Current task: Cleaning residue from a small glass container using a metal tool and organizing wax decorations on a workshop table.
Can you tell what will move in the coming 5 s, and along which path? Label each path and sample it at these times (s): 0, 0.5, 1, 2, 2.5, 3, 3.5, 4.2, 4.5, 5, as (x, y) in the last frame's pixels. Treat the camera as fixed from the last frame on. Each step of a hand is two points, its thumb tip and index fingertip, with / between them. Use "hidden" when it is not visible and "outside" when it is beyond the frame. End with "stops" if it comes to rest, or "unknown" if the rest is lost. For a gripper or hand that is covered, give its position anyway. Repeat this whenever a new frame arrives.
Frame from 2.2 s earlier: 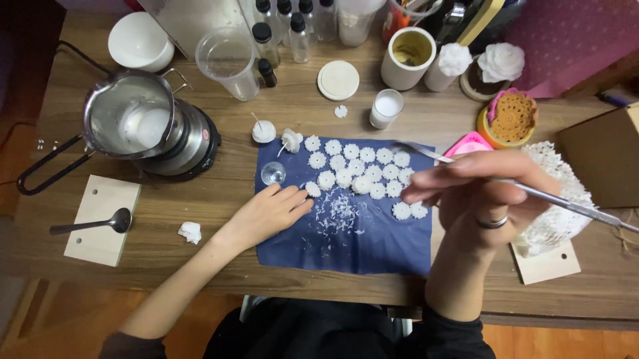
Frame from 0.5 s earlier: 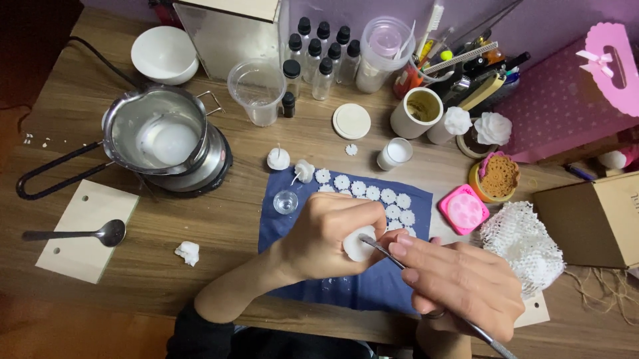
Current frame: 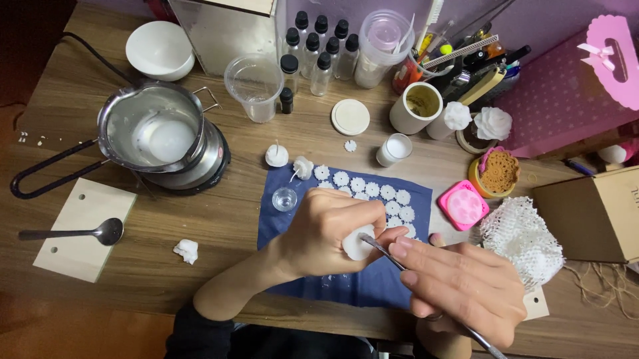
long metal spatula tool: (437, 299) (433, 300) (470, 299) (489, 304) (441, 308) (459, 297) (442, 308) (420, 307) (420, 319) (419, 310)
small glass container with white wax residue: (359, 242) (360, 244) (362, 256) (359, 261) (363, 256) (380, 245) (359, 252) (353, 253) stops
left hand: (406, 233)/(370, 237) (403, 226)/(365, 236) (404, 240)/(357, 245) (400, 241)/(366, 248) (400, 237)/(370, 246) (406, 259)/(404, 232) (412, 246)/(370, 245) (404, 234)/(359, 243) (404, 234)/(357, 244) (405, 237)/(353, 247)
right hand: (412, 304)/(404, 273) (404, 308)/(396, 272) (419, 287)/(397, 264) (435, 299)/(408, 279) (431, 324)/(413, 296) (446, 319)/(431, 283) (437, 334)/(422, 301) (409, 328)/(401, 295) (414, 355)/(406, 312) (409, 336)/(403, 300)

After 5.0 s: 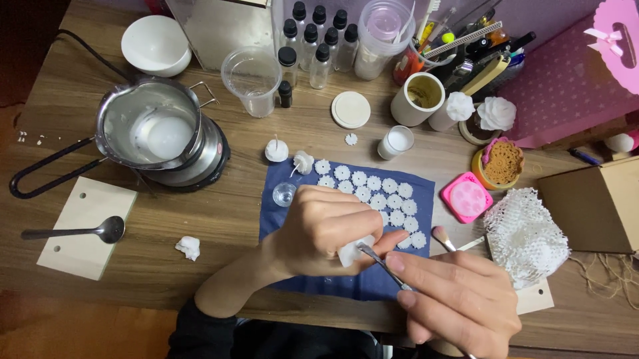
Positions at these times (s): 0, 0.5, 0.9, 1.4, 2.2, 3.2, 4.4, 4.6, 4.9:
long metal spatula tool: (421, 304) (416, 309) (406, 310) (428, 310) (416, 317) (517, 294) (522, 236) (510, 215) (358, 173)
small glass container with white wax residue: (355, 250) (353, 254) (352, 253) (358, 253) (356, 258) (330, 229) (291, 227) (189, 171) (90, 140)
small lump of white wax: hidden hidden hidden hidden hidden (400, 252) (399, 263) (387, 249) (299, 202)
left hand: (406, 231)/(354, 242) (405, 231)/(351, 245) (399, 229)/(347, 244) (401, 237)/(355, 245) (402, 258)/(359, 255) (382, 239)/(371, 222) (336, 223)/(352, 228) (242, 165)/(249, 154) (138, 121)/(147, 116)
right hand: (412, 331)/(405, 294) (400, 335)/(395, 302) (388, 324)/(379, 292) (425, 330)/(406, 298) (407, 334)/(388, 304) (475, 298)/(451, 271) (481, 240)/(448, 241) (454, 224)/(430, 226) (340, 169)/(339, 188)

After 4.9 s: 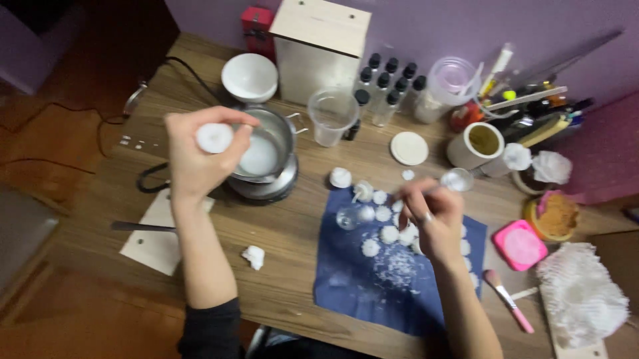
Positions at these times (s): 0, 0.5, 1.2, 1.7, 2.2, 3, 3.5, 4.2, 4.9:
long metal spatula tool: (424, 193) (331, 123) (328, 121) (354, 133) (294, 176) (275, 163) (365, 188) (485, 251) (493, 245)
small glass container with white wax residue: (214, 138) (200, 132) (226, 131) (201, 145) (211, 150) (204, 152) (274, 177) (385, 211) (384, 215)
small lump of white wax: (363, 214) (264, 140) hidden hidden hidden hidden hidden hidden hidden
left hand: (250, 126)/(260, 123) (228, 125)/(234, 122) (251, 132)/(251, 127) (254, 153)/(256, 144) (267, 161)/(258, 159) (256, 154)/(234, 155) (311, 178)/(290, 180) (414, 220)/(389, 211) (403, 222)/(392, 212)
right hand: (408, 189)/(403, 206) (296, 126)/(292, 124) (298, 117)/(291, 116) (319, 118)/(311, 114) (254, 168)/(258, 154) (262, 148)/(265, 154) (426, 179)/(351, 186) (453, 228)/(443, 230) (444, 220)/(436, 214)

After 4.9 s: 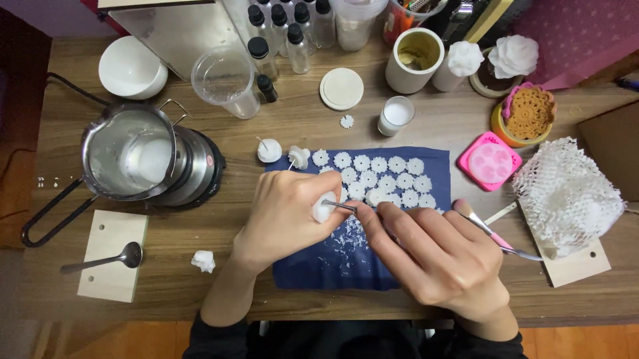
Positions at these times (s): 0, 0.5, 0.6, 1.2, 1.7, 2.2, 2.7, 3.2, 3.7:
long metal spatula tool: (434, 230) (439, 243) (438, 247) (451, 242) (441, 248) (442, 256) (435, 235) (445, 246) (443, 240)
small glass container with white wax residue: (323, 206) (328, 210) (328, 212) (329, 212) (326, 214) (328, 219) (324, 215) (325, 217) (297, 195)
left hand: (349, 207)/(331, 201) (360, 193)/(326, 205) (360, 192)/(328, 206) (364, 209)/(343, 209) (367, 187)/(332, 206) (363, 174)/(324, 214) (363, 200)/(335, 207) (365, 192)/(338, 209) (334, 163)/(319, 173)
right hand: (370, 213)/(361, 206) (387, 228)/(376, 215) (384, 238)/(378, 218) (395, 226)/(378, 209) (390, 236)/(377, 218) (388, 241)/(382, 220) (393, 222)/(374, 208) (394, 233)/(379, 216) (388, 232)/(395, 221)

